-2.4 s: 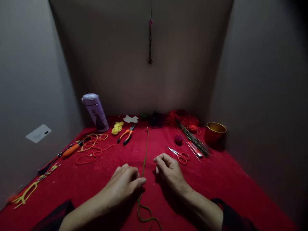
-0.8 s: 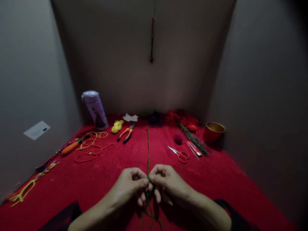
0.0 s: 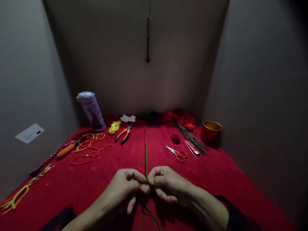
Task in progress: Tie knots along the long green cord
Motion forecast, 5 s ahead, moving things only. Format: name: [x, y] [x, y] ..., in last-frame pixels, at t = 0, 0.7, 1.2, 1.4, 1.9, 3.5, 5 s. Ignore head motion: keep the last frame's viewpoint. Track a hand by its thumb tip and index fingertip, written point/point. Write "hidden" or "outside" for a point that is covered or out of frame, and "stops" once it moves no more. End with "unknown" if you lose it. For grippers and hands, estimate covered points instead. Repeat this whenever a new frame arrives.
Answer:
long green cord: [147, 180] [146, 180] [147, 181] [147, 181] [146, 181] [145, 187] [146, 192]
left hand: [143, 187]/[145, 183] [147, 178]/[144, 183] [151, 183]/[145, 188] [151, 187]/[147, 190] [149, 181]/[143, 185] [144, 196]/[144, 182] [151, 187]/[143, 197]
right hand: [149, 181]/[150, 181] [147, 180]/[152, 180] [149, 180]/[152, 183] [151, 182]/[150, 184] [148, 184]/[150, 184] [145, 190]/[150, 189] outside

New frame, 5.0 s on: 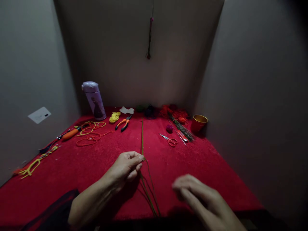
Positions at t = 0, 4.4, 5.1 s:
left hand: [147, 155]/[141, 163] [142, 153]/[145, 150] [145, 157]/[144, 164]
right hand: [180, 191]/[172, 196] [144, 164]/[145, 168] [141, 162]/[146, 164]

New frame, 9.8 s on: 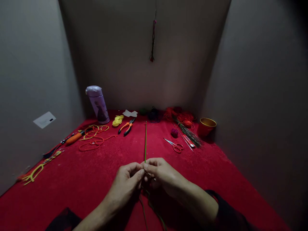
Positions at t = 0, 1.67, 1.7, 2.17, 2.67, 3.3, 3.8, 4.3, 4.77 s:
long green cord: [145, 167] [144, 171] [143, 171] [142, 170] [144, 172] [143, 173] [142, 175] [144, 174] [145, 172]
left hand: [148, 169]/[148, 177] [141, 170]/[142, 168] [143, 168]/[145, 169] [144, 170]/[142, 179] [146, 168]/[142, 179] [143, 173]/[143, 181] [139, 208]/[146, 207] [139, 178]/[142, 171] [146, 175]/[149, 176]
right hand: [142, 166]/[145, 174] [146, 176]/[148, 179] [145, 176]/[148, 179] [147, 178]/[149, 187] unknown

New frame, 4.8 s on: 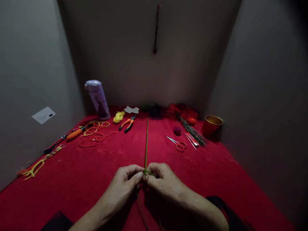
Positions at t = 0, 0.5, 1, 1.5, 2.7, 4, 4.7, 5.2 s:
left hand: [147, 175]/[150, 176] [146, 171]/[144, 179] [148, 170]/[143, 179] [146, 173]/[144, 180] [137, 174]/[139, 168] [151, 172]/[145, 183] [149, 175]/[148, 182] [148, 176]/[146, 183]
right hand: [146, 178]/[148, 182] [153, 198]/[153, 209] unknown

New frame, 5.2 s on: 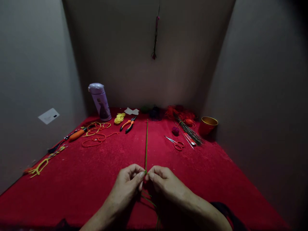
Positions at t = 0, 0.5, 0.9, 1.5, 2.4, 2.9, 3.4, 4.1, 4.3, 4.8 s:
left hand: [149, 171]/[146, 178] [143, 181]/[144, 188] [140, 201]/[149, 199] [139, 187]/[145, 184] [150, 173]/[147, 179] [150, 168]/[148, 177] [151, 168]/[144, 178] [143, 176]/[145, 183] [139, 190]/[143, 191] unknown
right hand: [148, 176]/[150, 182] [147, 176]/[150, 183] [147, 177]/[148, 185] [149, 182]/[149, 185] [148, 179]/[153, 183] unknown

